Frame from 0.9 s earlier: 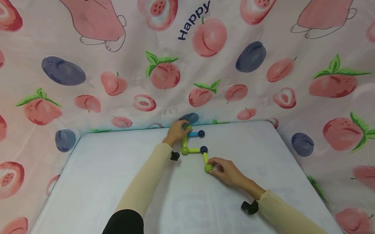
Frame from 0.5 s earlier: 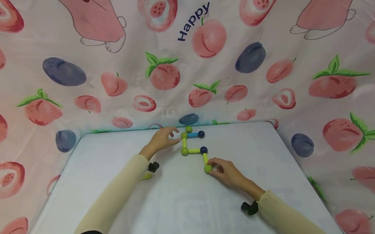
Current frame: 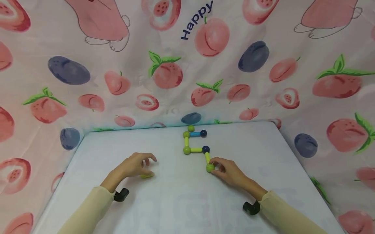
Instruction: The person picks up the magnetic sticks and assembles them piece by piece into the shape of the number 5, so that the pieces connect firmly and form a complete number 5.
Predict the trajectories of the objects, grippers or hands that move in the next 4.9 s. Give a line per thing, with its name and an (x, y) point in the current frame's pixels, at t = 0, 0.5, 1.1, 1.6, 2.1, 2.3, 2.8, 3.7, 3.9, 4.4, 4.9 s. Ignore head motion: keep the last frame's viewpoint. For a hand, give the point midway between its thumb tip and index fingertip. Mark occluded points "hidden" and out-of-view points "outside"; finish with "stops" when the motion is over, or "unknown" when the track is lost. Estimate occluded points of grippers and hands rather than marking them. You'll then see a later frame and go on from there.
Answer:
lime green magnetic stick: (148, 175) (148, 174) (155, 173) (178, 169) (191, 167) (194, 168) (200, 168) stops
left hand: (156, 167) (150, 175) (157, 173) (180, 169) (193, 167) (197, 168) (201, 168) (202, 160) (200, 151) (191, 131) (191, 125)

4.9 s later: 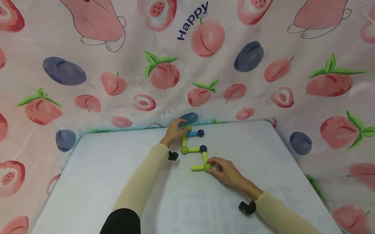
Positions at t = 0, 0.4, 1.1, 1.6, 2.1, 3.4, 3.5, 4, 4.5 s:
green magnetic ball: (188, 128) (188, 128) (188, 128) (186, 127) (183, 128) (182, 168) stops
left hand: (188, 125) (190, 126) (189, 127) (188, 126) (184, 128) (184, 167) stops

